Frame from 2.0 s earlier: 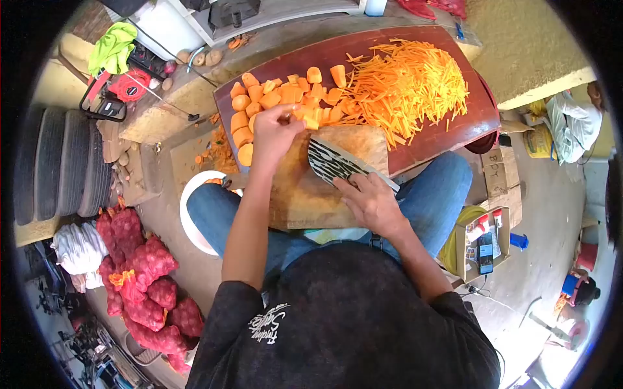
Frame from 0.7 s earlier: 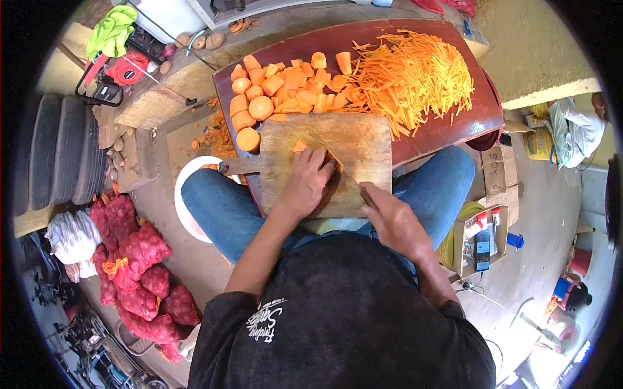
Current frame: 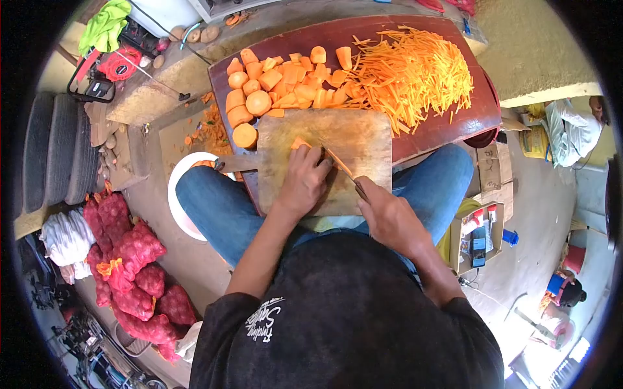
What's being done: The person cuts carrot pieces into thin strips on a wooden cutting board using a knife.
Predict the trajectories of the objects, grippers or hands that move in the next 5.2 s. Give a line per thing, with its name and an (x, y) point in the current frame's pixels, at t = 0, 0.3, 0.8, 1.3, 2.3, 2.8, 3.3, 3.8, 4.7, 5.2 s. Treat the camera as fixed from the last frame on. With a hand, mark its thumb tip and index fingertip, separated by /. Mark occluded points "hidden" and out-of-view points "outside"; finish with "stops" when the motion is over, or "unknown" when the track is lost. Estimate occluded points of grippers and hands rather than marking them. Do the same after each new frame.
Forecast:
kitchen knife with patterned blade: (347, 172) (344, 169) (342, 169) (337, 163) (338, 169) (345, 175) (349, 175) (386, 115) (344, 164) (344, 166)
stack of thin carrot slices: (306, 147) (305, 146) (303, 147) (303, 145) (303, 145) (302, 145) (303, 144) (315, 152) (333, 160) (333, 163)
left hand: (329, 174)/(331, 159) (323, 176)/(329, 161) (321, 175)/(325, 163) (320, 176)/(322, 163) (318, 171)/(318, 162) (319, 167)/(317, 164) (318, 162)/(318, 156) (322, 163)/(316, 151) (327, 178)/(332, 163) (327, 173)/(330, 162)
right hand: (362, 203)/(360, 183) (358, 199)/(357, 179) (356, 198)/(354, 180) (352, 191)/(351, 171) (356, 196)/(352, 175) (360, 200)/(357, 179) (368, 202)/(365, 187) (396, 137)/(397, 121) (359, 192)/(357, 170) (356, 195)/(354, 174)

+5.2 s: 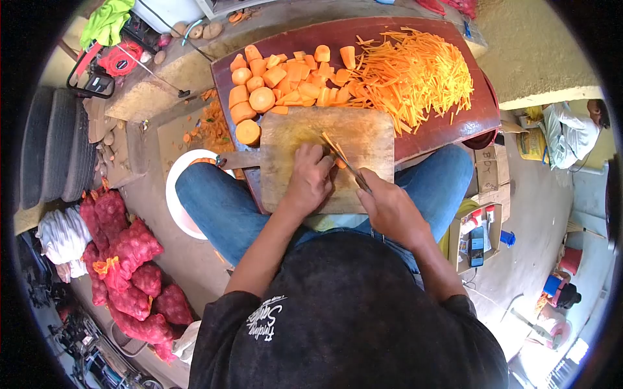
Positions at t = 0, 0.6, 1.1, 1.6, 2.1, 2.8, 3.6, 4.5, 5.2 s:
kitchen knife with patterned blade: (349, 163) (340, 154) (334, 155) (332, 156) (325, 148) (357, 147) (378, 120) (403, 110) (407, 115)
stack of thin carrot slices: (337, 160) (334, 157) (331, 158) (330, 157) (330, 157) (333, 145) hidden hidden hidden
left hand: (330, 171)/(333, 160) (328, 168)/(330, 158) (323, 168)/(325, 157) (322, 167)/(322, 159) (325, 167)/(323, 159) (306, 151)/(305, 149) (309, 153)/(306, 149) (384, 96)/(384, 79) (392, 98)/(392, 76)
right hand: (360, 193)/(358, 172) (352, 181)/(352, 164) (348, 180)/(347, 164) (342, 180)/(345, 168) (342, 174)/(343, 160) (377, 169)/(374, 154) (397, 142)/(396, 129) (399, 132)/(404, 118) (408, 134)/(407, 125)

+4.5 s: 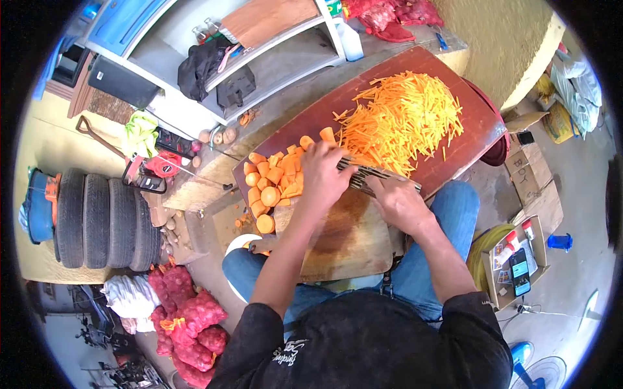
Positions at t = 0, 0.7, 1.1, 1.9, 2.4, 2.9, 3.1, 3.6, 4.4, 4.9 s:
kitchen knife with patterned blade: (372, 176) (375, 179) (384, 157) (378, 147) (378, 146) (378, 148) (375, 161) (356, 204) (332, 226) (333, 225)
carrot chunk: hidden hidden hidden hidden hidden (339, 160) (338, 173) (314, 296) hidden hidden
left hand: (353, 168)/(347, 155) (371, 163)/(364, 143) (330, 152)/(325, 145) (336, 166)/(333, 158) (328, 163)/(333, 148) (335, 158)/(334, 155) (333, 172)/(334, 166) (314, 220)/(313, 216) (300, 260)/(297, 253) (281, 270)/(277, 267)
right hand: (375, 196)/(373, 183) (381, 197)/(377, 189) (391, 175)/(391, 158) (387, 167)/(388, 153) (386, 167)/(388, 153) (388, 167)/(389, 156) (387, 170)/(384, 160) (370, 216)/(369, 203) (352, 251)/(345, 231) (349, 250)/(344, 233)

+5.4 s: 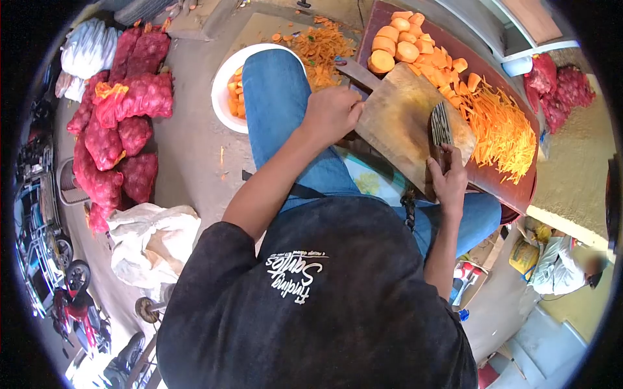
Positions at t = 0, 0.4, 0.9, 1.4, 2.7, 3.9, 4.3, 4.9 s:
kitchen knife with patterned blade: (440, 131) (439, 133) (440, 131) (441, 133) (440, 136) (446, 132) (454, 141) (442, 141)
carrot chunk: hidden hidden hidden hidden hidden (361, 32) (420, 126) (414, 128)
left hand: (362, 107)/(355, 102) (334, 116)/(330, 114) (325, 117)/(326, 113) (350, 126)/(350, 123) (324, 148)/(324, 146) (359, 30)/(362, 19) (417, 137)/(423, 120) (411, 138)/(421, 132)
right hand: (431, 158)/(444, 145) (432, 157)/(444, 144) (431, 158)/(444, 141) (426, 160)/(445, 141) (424, 161)/(444, 145) (433, 163)/(446, 144) (452, 171)/(460, 153) (445, 176)/(450, 154)

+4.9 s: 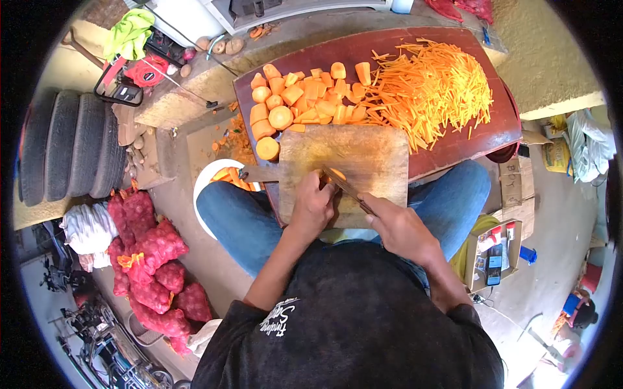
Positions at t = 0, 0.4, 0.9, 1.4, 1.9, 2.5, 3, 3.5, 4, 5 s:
kitchen knife with patterned blade: (349, 190) (347, 187) (343, 184) (347, 193) (346, 212) (355, 199) (367, 198) (367, 197) (361, 193) (346, 191)
left hand: (334, 194)/(336, 184) (336, 194)/(339, 181) (330, 187)/(332, 181) (311, 168)/(309, 154) (299, 177)/(296, 161) (196, 211)/(197, 207) (264, 263)/(278, 257) (255, 278)/(268, 273) (256, 273)/(269, 268) (335, 196)/(333, 179)
right hand: (370, 220)/(365, 193) (364, 219)/(362, 193) (362, 218)/(356, 192) (367, 227)/(356, 206) (370, 243)/(355, 225) (376, 230)/(370, 212) (384, 228)/(380, 206) (386, 227)/(381, 206) (380, 225)/(376, 203) (364, 223)/(363, 196)

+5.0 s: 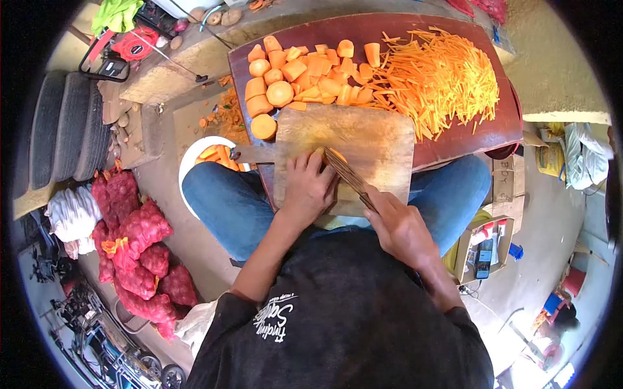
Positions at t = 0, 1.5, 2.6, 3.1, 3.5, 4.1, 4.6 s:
kitchen knife with patterned blade: (350, 179) (339, 167) (339, 178) (335, 175) (332, 165) stops
left hand: (335, 182)/(335, 163) (330, 179)/(334, 164) (326, 177)/(326, 167) (326, 175)/(325, 169) (325, 174)/(324, 169) (324, 174)/(323, 171) (323, 176)/(321, 173)
right hand: (368, 214)/(369, 186) (355, 198)/(353, 172) (354, 209)/(353, 182) (351, 204)/(347, 178) (344, 190)/(342, 166) (342, 194)/(337, 170) (342, 196)/(340, 172)

